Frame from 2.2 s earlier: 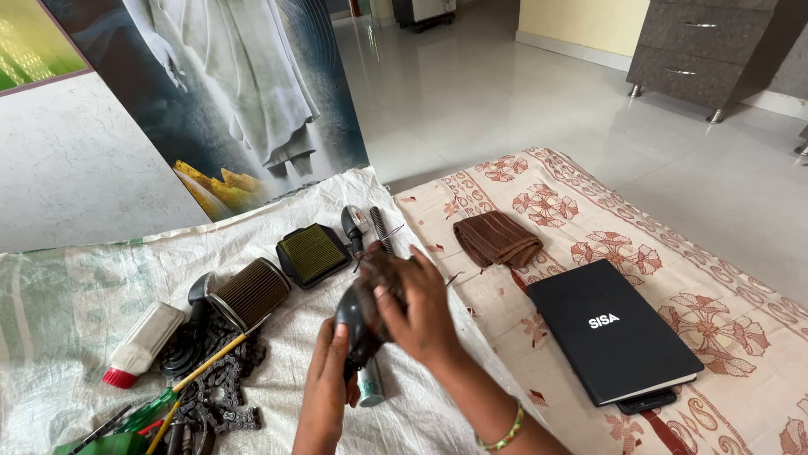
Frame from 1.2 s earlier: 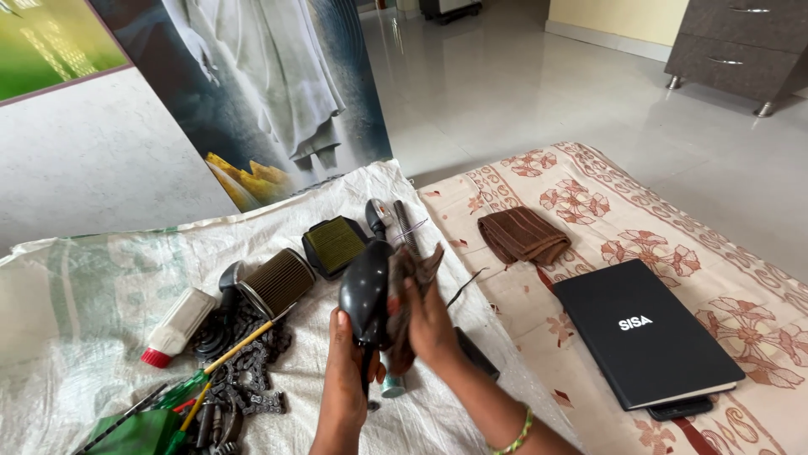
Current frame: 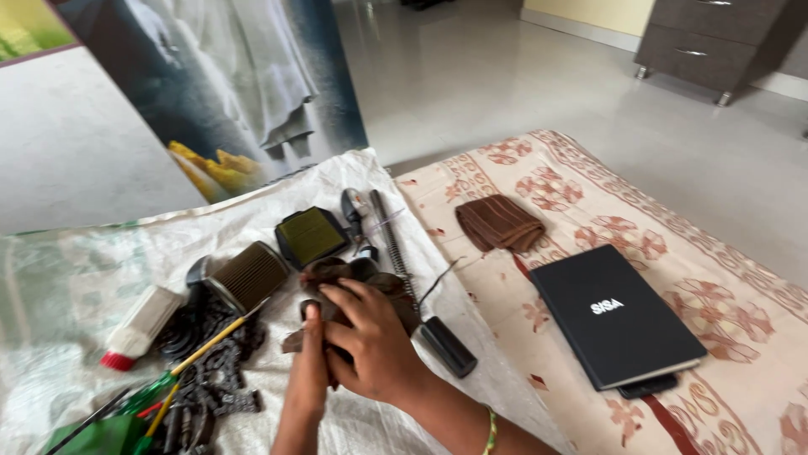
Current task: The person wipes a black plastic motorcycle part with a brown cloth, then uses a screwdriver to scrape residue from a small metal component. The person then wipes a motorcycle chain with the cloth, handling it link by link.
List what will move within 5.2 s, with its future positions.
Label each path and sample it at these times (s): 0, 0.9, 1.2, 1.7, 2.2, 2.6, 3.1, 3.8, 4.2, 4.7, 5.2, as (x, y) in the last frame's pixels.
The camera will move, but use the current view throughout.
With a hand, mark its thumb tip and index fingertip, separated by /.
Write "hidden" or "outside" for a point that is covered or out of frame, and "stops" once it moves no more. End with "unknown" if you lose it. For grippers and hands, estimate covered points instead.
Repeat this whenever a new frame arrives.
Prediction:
black motorcycle side mirror: (353, 286) (332, 277) (301, 271) (372, 310) (354, 319) (359, 304) (344, 311) (359, 280) (380, 285) (287, 293) (287, 295)
brown rag with red patches: (347, 303) (373, 266) (322, 300) (395, 274) (349, 291) (393, 263) (339, 302) (389, 335) (405, 321) (326, 360) (350, 346)
left hand: (307, 311)/(345, 328) (309, 303)/(341, 296) (264, 316)/(304, 290) (336, 313)/(363, 304) (324, 310)/(351, 301) (299, 316)/(351, 302) (315, 313)/(347, 304) (324, 310)/(341, 302) (349, 314)/(349, 303) (264, 326)/(295, 303) (287, 322)/(285, 298)
right hand: (326, 349)/(317, 319) (366, 295)/(368, 257) (313, 358)/(313, 310) (389, 262)/(390, 250) (343, 314)/(353, 284) (396, 264)/(393, 248) (332, 332)/(338, 295) (399, 276)/(374, 265) (407, 265)/(373, 260) (316, 341)/(311, 317) (355, 300)/(340, 309)

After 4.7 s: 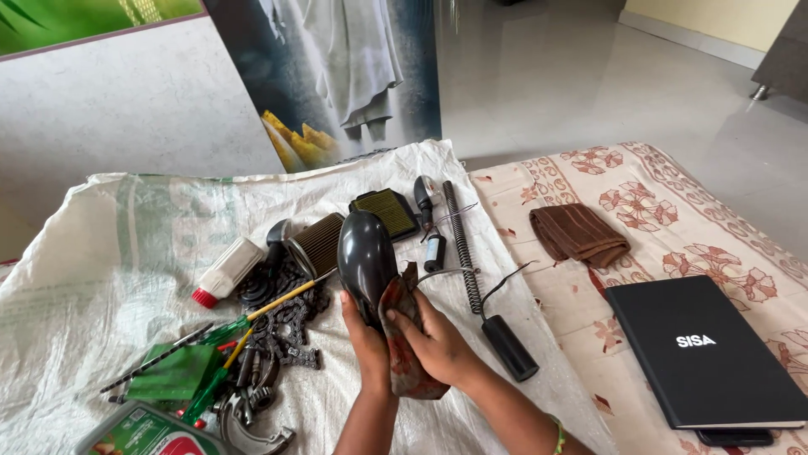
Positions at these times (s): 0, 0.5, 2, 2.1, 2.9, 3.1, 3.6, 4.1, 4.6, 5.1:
black motorcycle side mirror: (367, 265) (372, 266) (322, 264) (303, 269) (268, 260) (310, 258) (367, 287) (391, 297) (398, 284) (398, 284)
brown rag with red patches: (404, 335) (427, 326) (383, 347) (390, 340) (414, 307) (414, 307) (456, 269) (466, 267) (397, 310) (362, 346)
left hand: (345, 292)/(371, 276) (371, 292)/(368, 270) (298, 287)/(331, 269) (291, 301)/(310, 274) (255, 286)/(270, 270) (301, 278)/(305, 270) (367, 287)/(349, 296) (377, 298)/(367, 304) (377, 319)/(375, 309) (291, 315)/(279, 290)
right hand: (393, 315)/(388, 293) (433, 283)/(415, 290) (367, 356)/(368, 338) (377, 333)/(373, 314) (438, 276)/(477, 224) (422, 314)/(431, 244) (479, 281)/(475, 257) (490, 266)/(485, 241) (420, 316)/(407, 292) (392, 368)/(371, 329)

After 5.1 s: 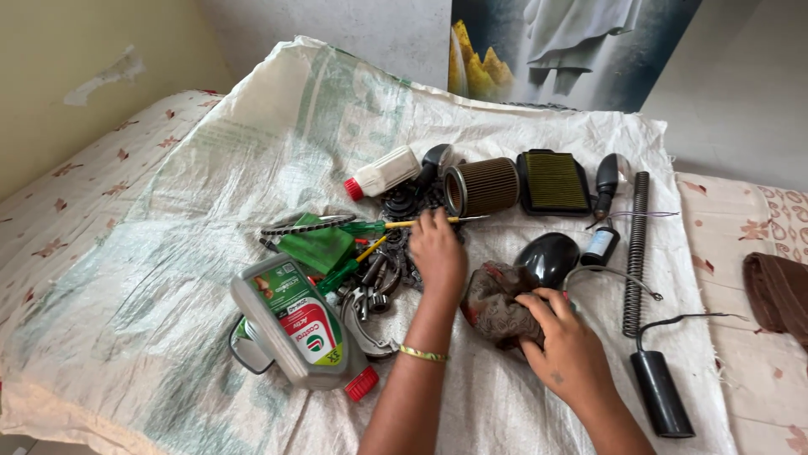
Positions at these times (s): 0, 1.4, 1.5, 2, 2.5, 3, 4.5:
brown rag with red patches: (502, 306) (601, 320) (624, 321) (672, 294) (738, 310) outside (648, 288)
long yellow screwdriver with green handle: (404, 224) (606, 277) (627, 278) (713, 291) (684, 339) (615, 254) (662, 256)
left hand: (436, 238)/(435, 209) (608, 287)/(616, 273) (629, 289)/(635, 272) (658, 349)/(635, 314) (663, 379)/(647, 364) (568, 279)/(588, 295) (623, 349)/(630, 329)
right hand: (526, 344)/(520, 295) (610, 291)/(599, 273) (629, 291)/(623, 270) (720, 296)/(703, 279) outside/(802, 294) outside (665, 290)/(667, 268)

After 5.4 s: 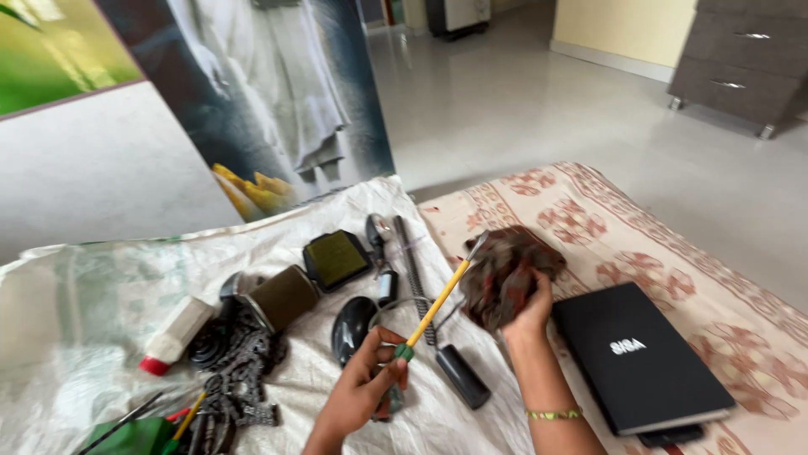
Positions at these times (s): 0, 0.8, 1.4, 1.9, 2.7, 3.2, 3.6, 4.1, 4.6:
brown rag with red patches: (508, 274) (378, 330) (333, 347) (336, 355) (332, 393) (395, 393) (304, 372) (352, 418) (380, 369)
long yellow screwdriver with green handle: (427, 318) (391, 266) (291, 321) (296, 329) (282, 349) (246, 354) (283, 330) (284, 345) (366, 329)
left hand: (398, 356)/(401, 353) (320, 317)/(319, 309) (308, 321)/(319, 317) (286, 318)/(297, 311) (294, 348)/(302, 341) (250, 346)/(249, 331) (293, 345)/(295, 327) (297, 344)/(301, 330) (359, 350)/(355, 324)
right hand: (529, 269)/(510, 255) (385, 304)/(376, 304) (329, 355)/(325, 342) (338, 361)/(334, 340) (332, 403)/(329, 369) (390, 386)/(382, 363) (308, 408)/(302, 378) (345, 369)/(331, 368) (388, 336)/(364, 347)

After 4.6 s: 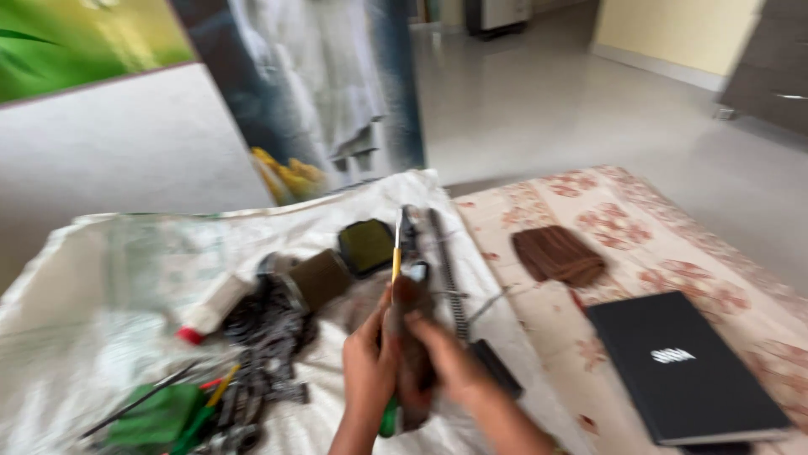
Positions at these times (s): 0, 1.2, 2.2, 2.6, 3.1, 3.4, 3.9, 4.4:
brown rag with red patches: (407, 341) (448, 305) (433, 297) (419, 298) (471, 269) (428, 295) (432, 317) (394, 350)
long yellow screwdriver with green handle: (395, 303) (450, 328) (406, 344) (407, 301) (408, 315) (413, 319) (430, 329) (407, 339)
left hand: (389, 321)/(385, 298) (447, 367)/(436, 328) (398, 376)/(394, 350) (400, 342)/(387, 318) (398, 350)/(393, 327) (403, 349)/(395, 337) (415, 364)/(411, 337) (376, 375)/(380, 351)
right hand: (416, 311)/(391, 320) (462, 284)/(461, 276) (450, 294)/(445, 279) (415, 318)/(421, 295) (506, 268)/(516, 249) (454, 291)/(463, 268) (429, 295)/(457, 276) (390, 378)/(377, 331)

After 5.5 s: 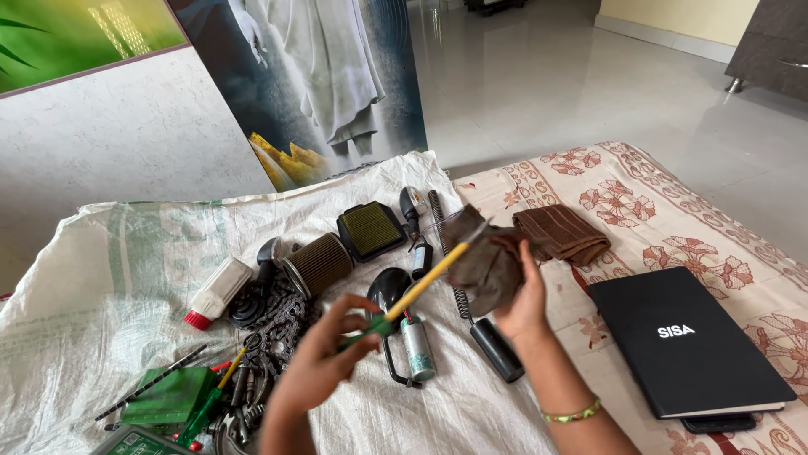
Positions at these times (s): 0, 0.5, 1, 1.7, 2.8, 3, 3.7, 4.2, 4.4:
brown rag with red patches: (486, 265) (449, 285) (487, 267) (436, 276) (428, 313) (406, 331) (476, 269) (421, 300) (398, 313)
long yellow screwdriver with green handle: (410, 296) (453, 274) (484, 253) (426, 265) (350, 299) (352, 296) (359, 318) (428, 362) (428, 362)
left hand: (377, 338)/(378, 314) (443, 324)/(428, 304) (467, 322)/(446, 311) (435, 316)/(422, 342) (332, 287)/(336, 285) (348, 290)/(353, 292) (358, 293)/(360, 286) (423, 334)/(419, 321) (395, 336)/(387, 326)
right hand: (528, 245)/(492, 239) (446, 280)/(434, 279) (498, 242)/(473, 252) (444, 281)/(437, 261) (425, 319)/(407, 318) (394, 362)/(386, 328) (470, 273)/(464, 261) (414, 319)/(409, 301) (389, 341)/(386, 325)

